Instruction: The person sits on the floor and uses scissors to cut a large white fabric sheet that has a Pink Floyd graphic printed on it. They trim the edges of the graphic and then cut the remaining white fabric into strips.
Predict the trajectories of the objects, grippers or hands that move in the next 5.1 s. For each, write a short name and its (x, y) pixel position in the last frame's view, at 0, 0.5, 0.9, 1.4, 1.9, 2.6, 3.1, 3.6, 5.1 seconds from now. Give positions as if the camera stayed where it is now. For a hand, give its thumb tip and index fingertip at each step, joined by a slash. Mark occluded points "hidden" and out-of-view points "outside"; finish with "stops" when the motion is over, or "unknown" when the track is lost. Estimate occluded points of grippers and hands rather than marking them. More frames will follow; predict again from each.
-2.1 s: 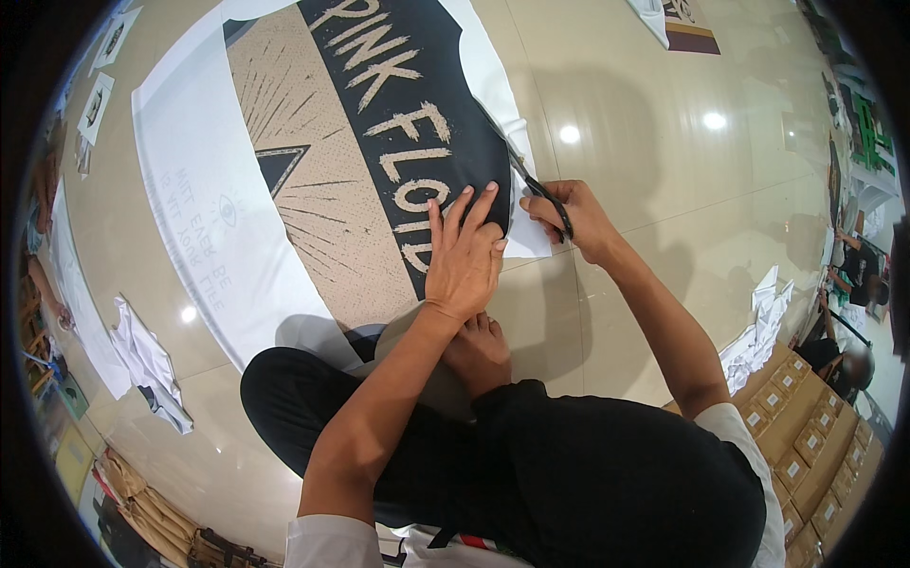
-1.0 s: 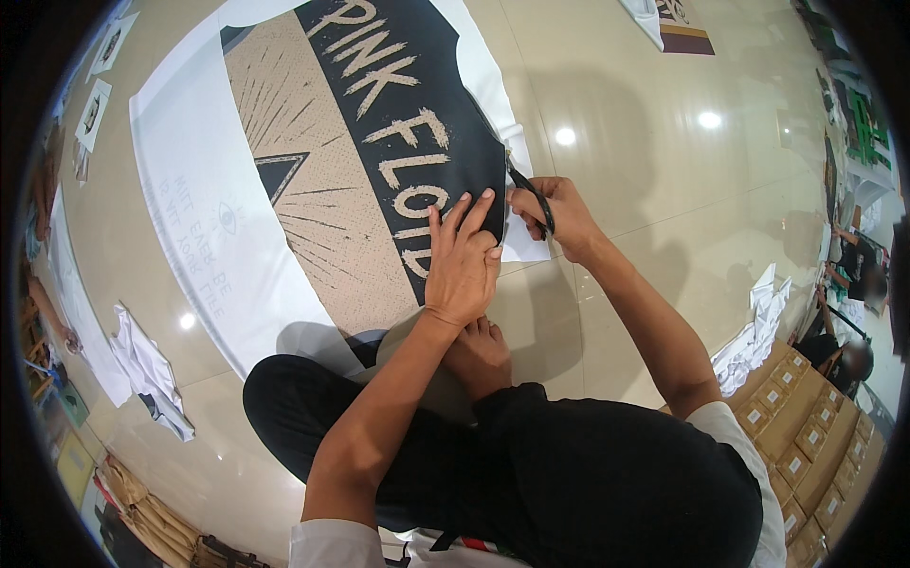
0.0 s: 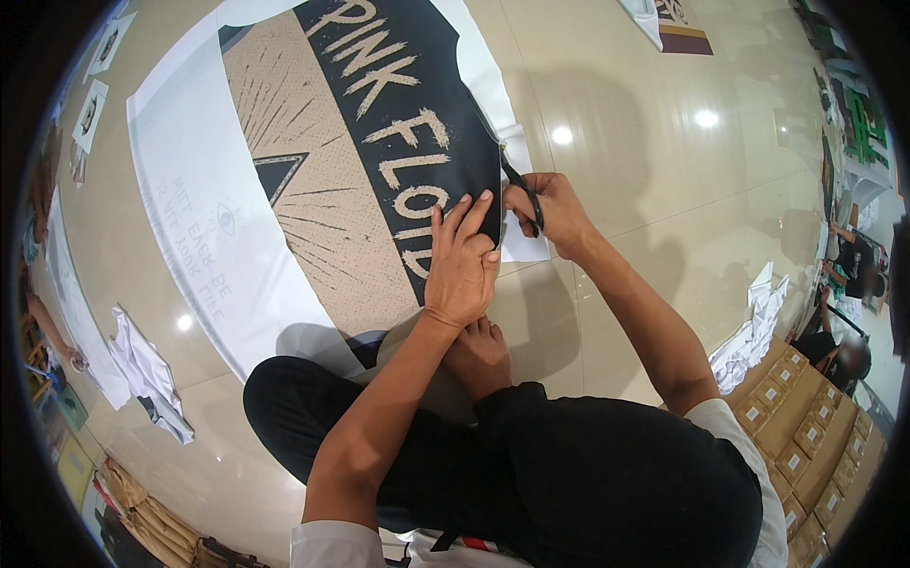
black-handled scissors: (509, 169) (508, 163) (505, 163) (502, 157) (500, 156) (495, 147) (493, 152) (485, 141) (472, 135)
left hand: (494, 248)/(487, 249) (493, 248)/(486, 251) (493, 249)/(486, 251) (491, 251)/(484, 252) (489, 251)/(482, 253) (487, 252)/(481, 254) (486, 252)/(478, 256) (483, 253)/(476, 262) (474, 249)/(469, 246)
right hand: (502, 191)/(513, 209) (499, 182)/(509, 202) (499, 184)/(509, 204) (493, 175)/(501, 195) (491, 174)/(498, 195) (485, 164)/(492, 185) (481, 165)/(485, 186) (474, 155)/(472, 174) (460, 147)/(459, 169)

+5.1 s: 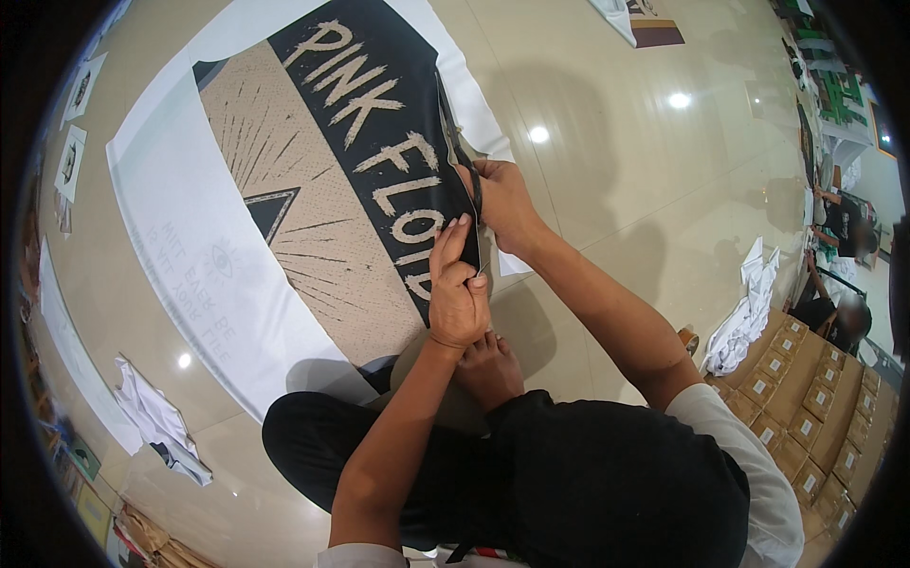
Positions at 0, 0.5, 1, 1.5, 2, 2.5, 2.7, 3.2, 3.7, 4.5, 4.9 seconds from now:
black-handled scissors: (461, 153) (459, 145) (457, 145) (454, 135) (449, 129) (448, 129) (448, 129) (444, 121) (442, 122) (439, 113) (437, 112)
right hand: (450, 167)/(451, 187) (448, 160)/(446, 180) (446, 160)/(444, 181) (439, 154)/(440, 172) (437, 145)/(434, 170) (435, 145)/(429, 167) (437, 147)/(431, 168) (430, 138)/(434, 165) (428, 140)/(428, 165) (423, 131)/(429, 158) (419, 125)/(426, 153)

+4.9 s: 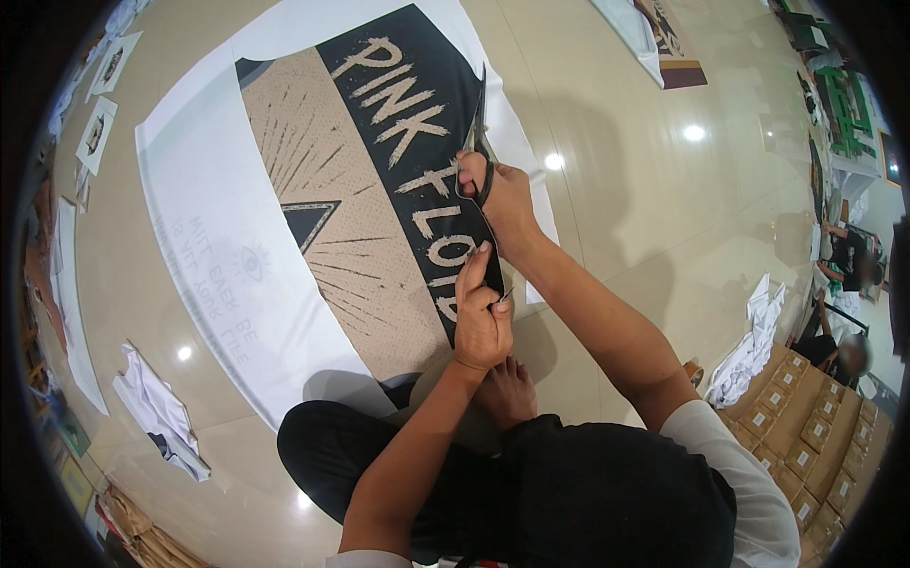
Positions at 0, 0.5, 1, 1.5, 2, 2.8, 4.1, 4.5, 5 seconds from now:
black-handled scissors: (479, 142) (475, 142) (473, 145) (547, 172) (592, 269) (543, 250) (530, 224) (527, 211) (525, 204)
left hand: (494, 294)/(492, 291) (493, 295)/(489, 293) (493, 295)/(488, 291) (531, 300)/(524, 290) (522, 332)/(519, 321) (490, 250)/(479, 230) (484, 239)/(481, 231) stops
right hand: (462, 153)/(465, 180) (459, 152)/(458, 181) (456, 153)/(455, 182) (538, 193)/(553, 217) (582, 301)/(591, 312) (534, 271)/(544, 292) (522, 249)/(531, 269) (520, 233)/(530, 256) (519, 227)/(528, 249)

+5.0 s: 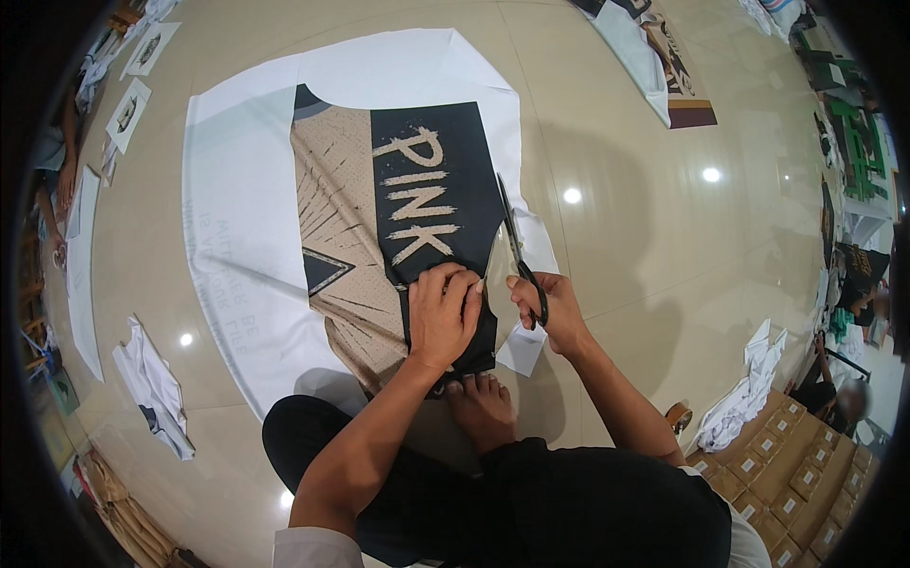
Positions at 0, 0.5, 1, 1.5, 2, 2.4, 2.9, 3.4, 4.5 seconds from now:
black-handled scissors: (518, 257) (518, 256) (519, 259) (519, 248) (517, 249) (515, 236) (517, 240) (514, 230) (515, 223)
right hand: (509, 279)/(517, 299) (510, 278)/(518, 297) (509, 281)/(518, 300) (509, 269)/(519, 292) (509, 271)/(519, 291) (506, 255)/(515, 280) (506, 261)/(517, 282) (505, 248)/(514, 271) (505, 241)/(516, 264)

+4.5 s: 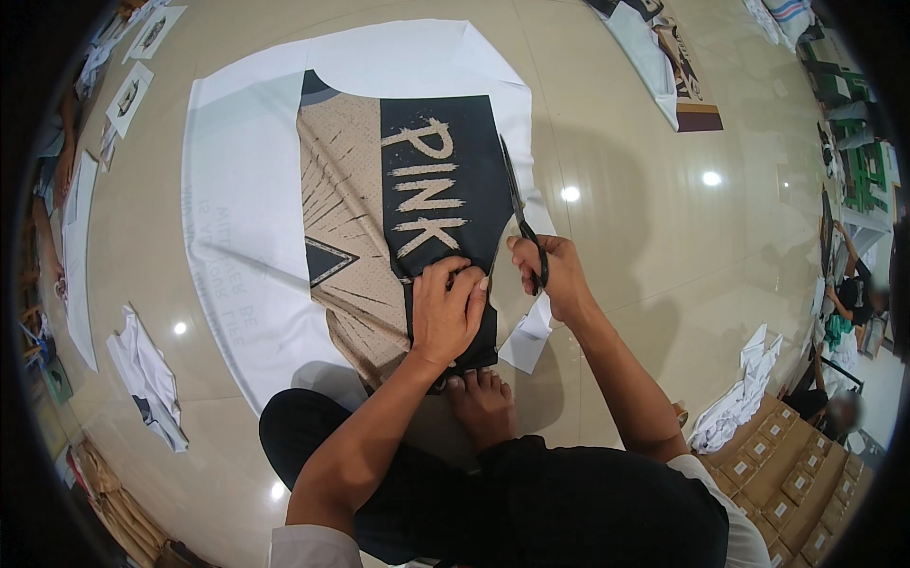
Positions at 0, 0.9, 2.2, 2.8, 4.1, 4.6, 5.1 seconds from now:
black-handled scissors: (522, 220) (518, 199) (514, 185) (512, 177) (511, 163) stops
right hand: (511, 239)/(520, 262) (509, 218)/(520, 243) (503, 202)/(515, 228) (502, 193)/(513, 220) (499, 179)/(514, 204) (499, 176)/(515, 201) (498, 171)/(512, 195)

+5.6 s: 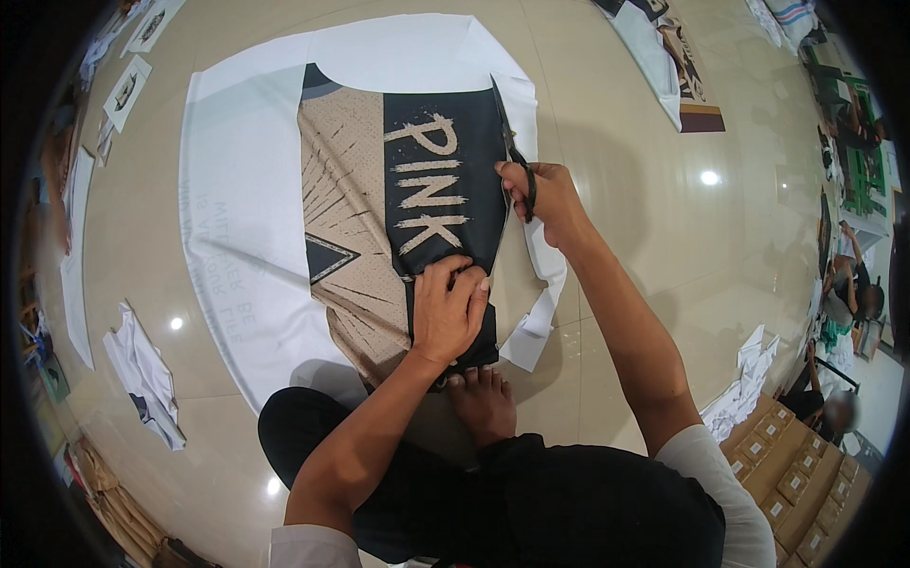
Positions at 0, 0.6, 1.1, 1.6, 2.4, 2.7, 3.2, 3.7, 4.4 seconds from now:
black-handled scissors: (513, 149) (555, 146) (609, 289) (537, 298) (521, 326) (529, 345) (518, 349) (513, 327) (510, 323)
white fabric sheet with Pink Floyd print: (361, 230) (348, 220) (387, 218) (324, 204) (308, 229) (306, 226) (307, 235) (303, 232) (300, 232)
left hand: (484, 284)/(480, 273) (470, 298)/(472, 289) (304, 254)/(262, 244) (232, 188)/(204, 153) (237, 372)/(234, 337) (304, 318)/(296, 303) (444, 314)/(443, 300) stops
right hand: (499, 162)/(512, 187) (555, 179)/(580, 187) (600, 308)/(609, 324) (533, 332)/(560, 336) (542, 342)/(554, 325) (536, 362)/(553, 348) (514, 383)/(533, 392) (510, 355)/(528, 363) (509, 350)/(526, 359)

